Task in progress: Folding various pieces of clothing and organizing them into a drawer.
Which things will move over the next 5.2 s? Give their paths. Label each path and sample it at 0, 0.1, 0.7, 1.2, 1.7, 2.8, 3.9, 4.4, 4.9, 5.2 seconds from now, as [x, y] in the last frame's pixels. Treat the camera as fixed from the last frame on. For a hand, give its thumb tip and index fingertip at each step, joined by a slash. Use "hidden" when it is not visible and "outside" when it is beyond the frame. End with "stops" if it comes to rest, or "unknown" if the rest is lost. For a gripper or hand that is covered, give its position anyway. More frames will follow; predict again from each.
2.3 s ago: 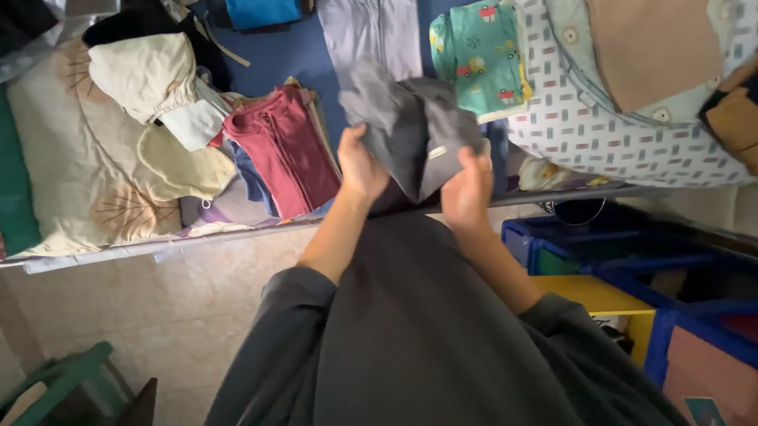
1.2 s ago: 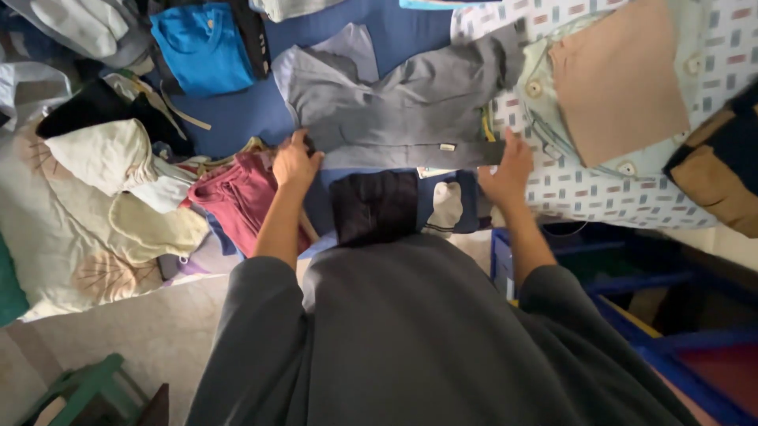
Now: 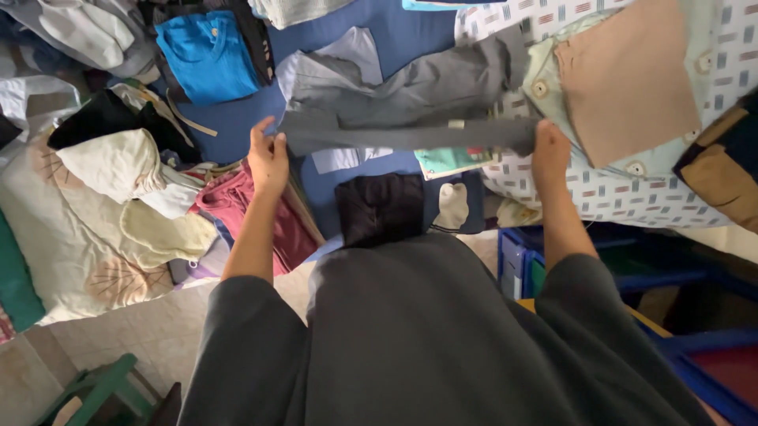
dark gray zip-up baby romper: [405, 109] [405, 102] [405, 56] [406, 91] [405, 96] [404, 91] [401, 96] [410, 104] [408, 103] [413, 121]
left hand: [281, 135]/[271, 118] [280, 127]/[268, 111] [230, 46]/outside [286, 129]/[276, 88] [310, 142]/[293, 122] [327, 122]/[319, 112] [316, 114]/[279, 114] [302, 63]/[295, 66] [302, 84]/[302, 72] [316, 157]/[316, 157]
right hand: [529, 127]/[528, 136] [516, 130]/[519, 133] [556, 46]/[554, 52] [528, 122]/[537, 128] [524, 117]/[532, 132] [526, 113]/[540, 114] [529, 66]/[543, 73] [529, 53]/[539, 24] [526, 51]/[527, 55] [521, 115]/[511, 109]

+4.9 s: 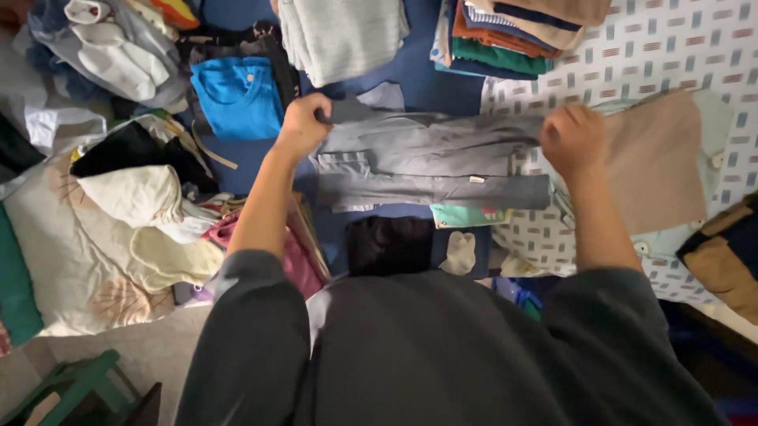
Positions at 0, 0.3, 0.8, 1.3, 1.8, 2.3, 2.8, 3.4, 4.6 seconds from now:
dark gray zip-up baby romper: [429, 156] [431, 173] [435, 170] [425, 168] [428, 165] [431, 166] [428, 167] [421, 169] [358, 178]
left hand: [326, 124]/[327, 113] [331, 196]/[331, 197] [334, 153]/[329, 145] [294, 134]/[295, 147] [310, 131]/[308, 143] [369, 146]/[365, 135] [504, 205]/[515, 156] [522, 194]/[503, 145] [332, 197]/[354, 187]
right hand: [550, 122]/[550, 128] [537, 181]/[528, 175] [538, 142]/[547, 137] [542, 137]/[552, 129] [507, 153]/[537, 123] [509, 155]/[537, 126] [544, 167]/[549, 178] [524, 157]/[528, 154] [386, 196]/[397, 182]

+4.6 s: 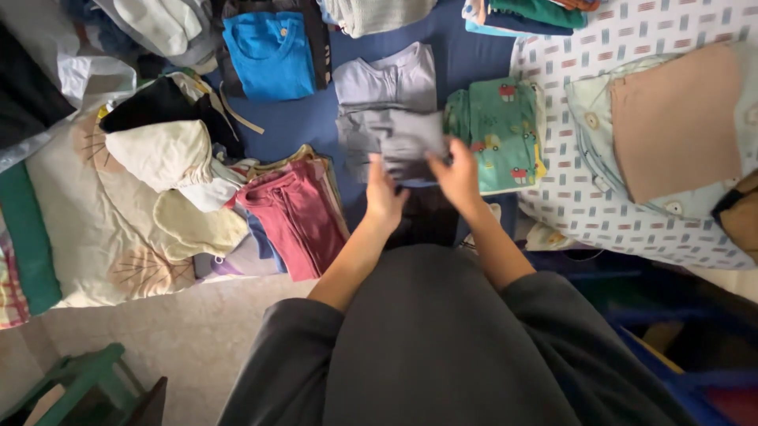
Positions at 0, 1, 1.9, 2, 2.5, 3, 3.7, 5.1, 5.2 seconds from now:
dark gray zip-up baby romper: [393, 142] [286, 268] [272, 240] [276, 236] [269, 227] [255, 270] stops
lavender zip-up baby romper: [386, 83] [386, 83] [386, 83] [386, 83] [386, 83] [395, 166] [288, 215] [307, 212] [301, 213]
folded black garment: [424, 218] [424, 218] [424, 218] [424, 218] [424, 218] [424, 218] [424, 218] [418, 236] [415, 239]
left hand: [371, 157]/[388, 152] [263, 263]/[296, 246] [260, 224]/[255, 207] [261, 226]/[246, 206] [339, 260]/[312, 221] [385, 228]/[404, 220] [258, 212]/[287, 200] [331, 237]/[278, 195] [325, 237]/[269, 202]
right hand: [427, 154]/[438, 140] [313, 261]/[301, 238] [292, 209]/[292, 192] [297, 207]/[297, 187] [411, 159]/[411, 156] [403, 199]/[407, 182] [330, 262]/[330, 248] [426, 251]/[453, 236] [422, 255]/[437, 237]

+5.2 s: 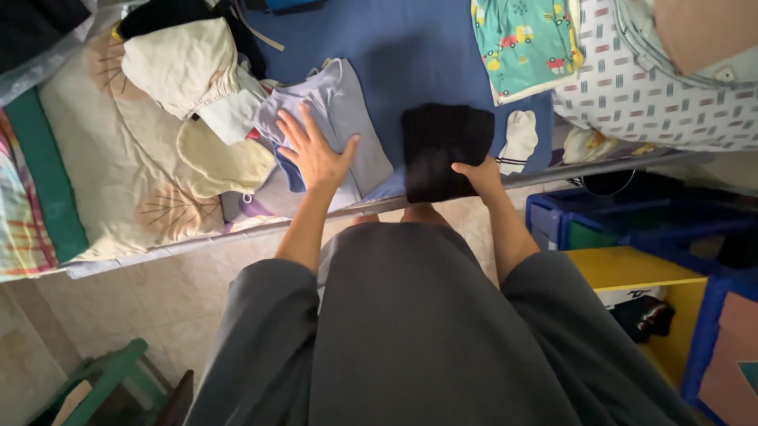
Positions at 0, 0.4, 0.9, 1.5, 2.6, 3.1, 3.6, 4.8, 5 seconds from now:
dark gray zip-up baby romper: [290, 178] [303, 173] [318, 167] [338, 161] [404, 35] stops
lavender zip-up baby romper: [329, 130] [324, 136] [321, 141] [324, 106] [287, 86] [396, 127] [444, 46] [482, 148] [484, 139]
folded black garment: [447, 150] [459, 143] [472, 108] stops
left hand: [359, 144]/[300, 106] [324, 190]/[310, 193] [327, 197]/[327, 202] [285, 119]/[305, 92] [231, 134]/[263, 80] [357, 155]/[380, 115] [395, 72]/[403, 61] [477, 151]/[484, 133] [445, 150]/[441, 135]
right hand: [456, 165]/[468, 148] [464, 154]/[459, 129] [418, 172]/[435, 148] [354, 191]/[351, 177] [405, 129]/[409, 98] [425, 113]/[402, 97] [467, 109]/[439, 81] [496, 148]/[489, 133] [550, 97]/[542, 92]

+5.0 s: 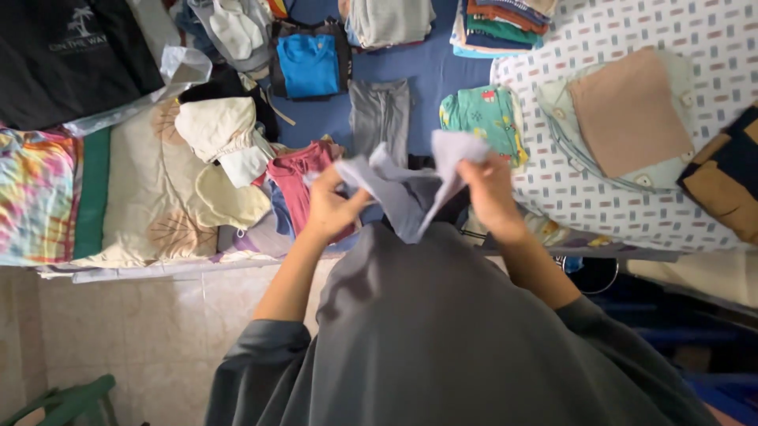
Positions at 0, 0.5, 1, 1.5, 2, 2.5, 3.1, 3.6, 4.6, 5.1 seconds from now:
lavender zip-up baby romper: [409, 189] [436, 166] [433, 210] [442, 210] [440, 67] [434, 121] [430, 113] [430, 125] [428, 120] [438, 117]
left hand: [374, 191]/[372, 180] [289, 161]/[294, 166] [315, 258]/[317, 258] [321, 186]/[325, 192] [323, 95]/[315, 103] [356, 137]/[333, 141] [337, 116]/[334, 118] [348, 153]/[356, 159] [359, 98]/[358, 88] [364, 146]/[365, 127]
right hand: [459, 165]/[454, 161] [573, 133]/[565, 138] [543, 230]/[553, 242] [569, 177]/[576, 200] [576, 92]/[587, 114] [524, 143]/[536, 157] [551, 125]/[556, 141] [537, 148]/[550, 151] [487, 92]/[491, 67] [531, 115]/[529, 104]

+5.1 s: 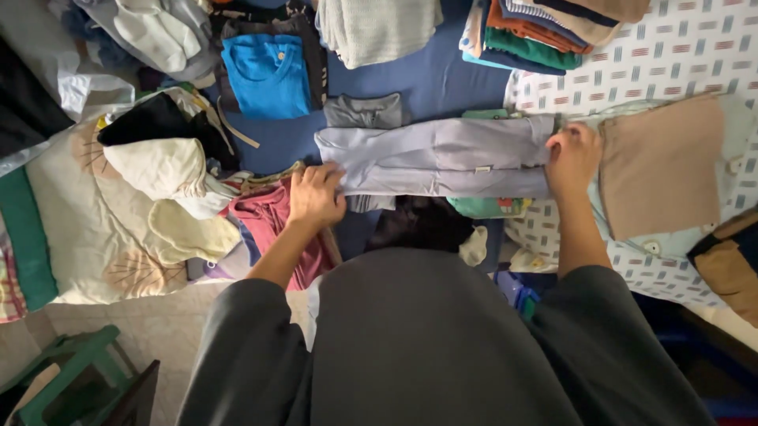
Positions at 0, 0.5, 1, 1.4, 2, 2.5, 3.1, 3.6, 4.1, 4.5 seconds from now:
lavender zip-up baby romper: [436, 157] [432, 159] [435, 156] [435, 154] [423, 155] [438, 151] [436, 151] [432, 150] [421, 154] [420, 160]
left hand: [341, 194]/[343, 171] [319, 126]/[323, 134] [312, 120]/[310, 134] [435, 177]/[434, 148] [525, 133]/[523, 128] [409, 139]/[420, 118] [380, 119]/[374, 116] [448, 174]/[452, 120] [527, 130]/[534, 105] [501, 148]/[515, 145]
right hand: [552, 155]/[553, 146] [526, 135]/[548, 138] [556, 104]/[570, 119] [521, 107]/[545, 110] [531, 174]/[532, 175] [523, 137]/[533, 126] [543, 113]/[557, 128] [544, 110]/[563, 120] [524, 187]/[520, 201] [491, 178]/[503, 168]

